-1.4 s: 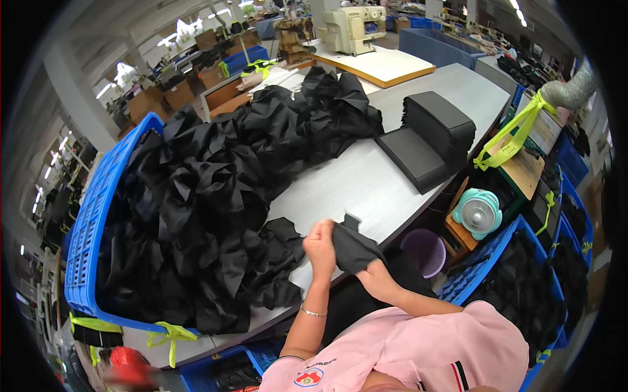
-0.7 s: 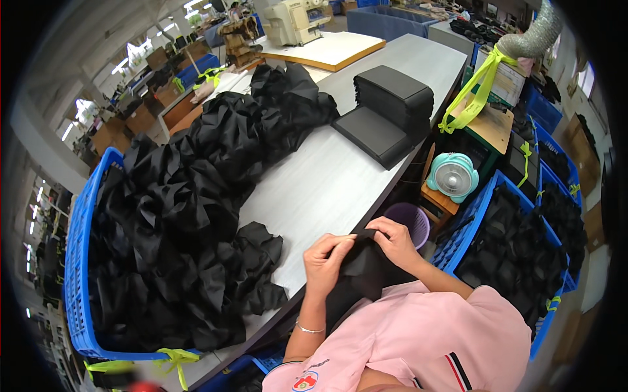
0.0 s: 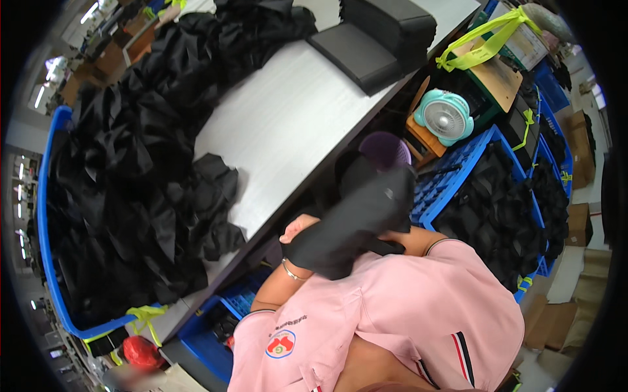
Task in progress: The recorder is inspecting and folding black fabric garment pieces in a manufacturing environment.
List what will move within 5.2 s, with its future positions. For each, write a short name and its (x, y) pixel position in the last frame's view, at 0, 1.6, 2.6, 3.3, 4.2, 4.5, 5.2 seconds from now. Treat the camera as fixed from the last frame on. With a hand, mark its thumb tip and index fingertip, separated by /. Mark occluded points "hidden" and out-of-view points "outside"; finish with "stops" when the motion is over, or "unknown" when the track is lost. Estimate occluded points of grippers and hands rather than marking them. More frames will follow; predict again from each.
black fabric sleeve with loop: (351, 223) (309, 192) (289, 162) (293, 130) (295, 121) (292, 120) (252, 115)
left hand: (291, 236)/(314, 232) (334, 177)/(325, 155) (291, 181)/(291, 172) (303, 169)/(315, 172) (284, 156)/(276, 147) (287, 149)/(274, 143) (267, 154)/(256, 147)
right hand: (292, 229)/(295, 236) (358, 157)/(356, 135) (330, 101)/(328, 99) (334, 145)/(325, 140) (341, 129)/(336, 119) (327, 136)/(325, 124) (354, 74)/(361, 64)

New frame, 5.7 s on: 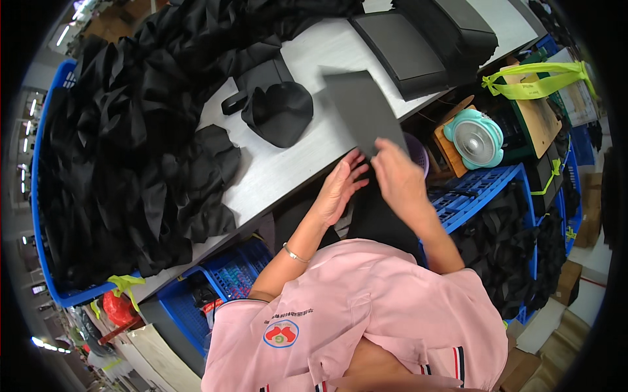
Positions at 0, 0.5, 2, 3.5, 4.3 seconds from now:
black fabric sleeve with loop: (269, 90) (269, 90) (352, 115) (366, 117) (346, 108)
dark gray rectangular foam sheet: (363, 110) (347, 181) hidden hidden hidden
left hand: (342, 161)/(360, 154) (341, 178)/(355, 153) (355, 197)/(343, 152) (339, 188)/(340, 159) (342, 181)/(347, 174)
right hand: (376, 161)/(381, 156) (383, 219)/(383, 218) (359, 141)/(353, 130) (372, 141)/(367, 128) (328, 173)/(325, 157)

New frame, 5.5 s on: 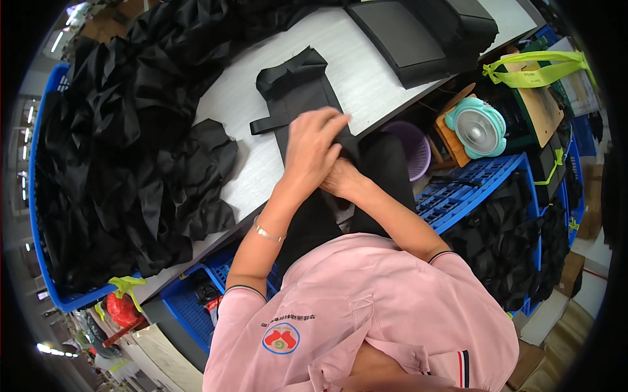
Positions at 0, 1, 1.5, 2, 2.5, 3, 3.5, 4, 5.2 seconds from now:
black fabric sleeve with loop: (302, 103) (350, 165) (342, 179) (332, 181) (339, 172) (343, 172) (336, 169) (336, 173) hidden
dark gray rectangular foam sheet: hidden (346, 121) (341, 132) (328, 137) (335, 126) (343, 134) (320, 123) hidden hidden
left hand: (335, 141)/(341, 127) (318, 171)/(319, 162) (328, 178)/(321, 159) (315, 180)/(316, 165) (326, 181)/(318, 168) (329, 184)/(324, 183) (325, 182)/(320, 172) (313, 162)/(322, 158) (244, 162)/(231, 152)
right hand: (305, 172)/(302, 159) (373, 168)/(371, 157) (355, 180)/(354, 173) (352, 192)/(343, 181) (354, 171)/(356, 164) (387, 131)/(400, 141) (387, 145)/(379, 142) (363, 202)/(358, 189) (429, 177)/(428, 167)

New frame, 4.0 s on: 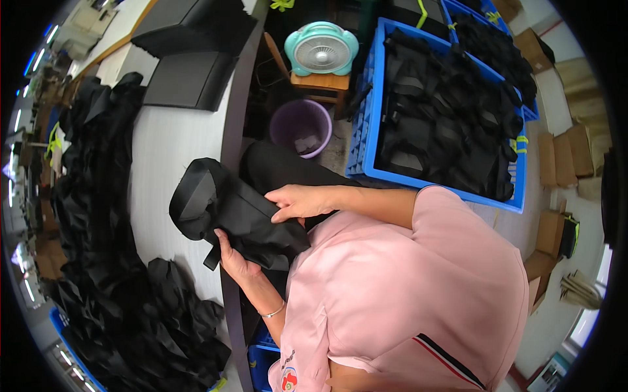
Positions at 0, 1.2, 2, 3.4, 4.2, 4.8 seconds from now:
black fabric sleeve with loop: (182, 304) (182, 304) (175, 222) (207, 212) (248, 203) (238, 176)
left hand: (218, 226)/(227, 214) (187, 268)/(175, 270) (195, 256)/(164, 261) (266, 222)/(262, 217) (202, 209)/(202, 209) (277, 213)/(248, 205)
right hand: (275, 214)/(267, 207) (312, 135)/(303, 130) (202, 202)/(197, 197) (212, 209)/(200, 208) (214, 213)/(198, 196) (223, 162)/(216, 160)

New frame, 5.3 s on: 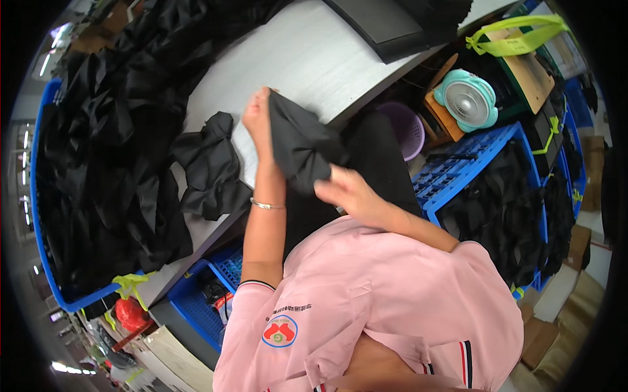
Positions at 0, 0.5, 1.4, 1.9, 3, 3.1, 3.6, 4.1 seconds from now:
black fabric sleeve with loop: (302, 145) (339, 163) (311, 170) (313, 188) (324, 188) (325, 170) (302, 169) (284, 121)
left hand: (260, 87)/(274, 95) (308, 116)/(319, 122) (308, 153)/(318, 139) (321, 146)/(327, 134) (289, 138)/(287, 121) (291, 154)/(290, 137) (297, 169)/(300, 151) (281, 142)/(278, 126)
right hand: (323, 190)/(313, 181) (345, 129)/(349, 116) (323, 158)/(320, 158) (346, 149)/(354, 139) (356, 85)/(347, 82) (382, 91)/(367, 82) (327, 147)/(325, 140) (349, 54)/(342, 60)

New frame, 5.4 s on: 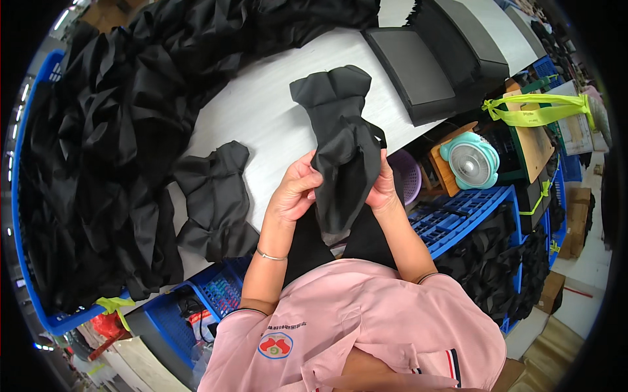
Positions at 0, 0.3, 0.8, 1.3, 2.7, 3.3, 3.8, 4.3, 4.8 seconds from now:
black fabric sleeve with loop: (341, 142) (323, 140) (309, 124) (302, 118) (304, 123) (304, 123) (307, 105) (346, 136) (385, 164)
dark gray rectangular foam sheet: (409, 66) (409, 66) (409, 66) (409, 66) (385, 185) (357, 195) (345, 182) hidden hidden
left hand: (321, 174)/(327, 152) (319, 172)/(310, 149) (275, 166)/(276, 145) (307, 167)/(299, 162) (375, 201)/(395, 193) (376, 218)/(379, 200) (297, 160)/(305, 134) (347, 210)/(360, 187) (358, 209)/(356, 178)
right hand: (385, 150)/(348, 140) (351, 160)/(329, 144) (356, 138)/(366, 128) (346, 144)/(349, 135) (386, 240)/(389, 235) (380, 244)/(390, 216) (364, 205)/(362, 184) (355, 163)/(350, 153) (398, 163)/(380, 150)

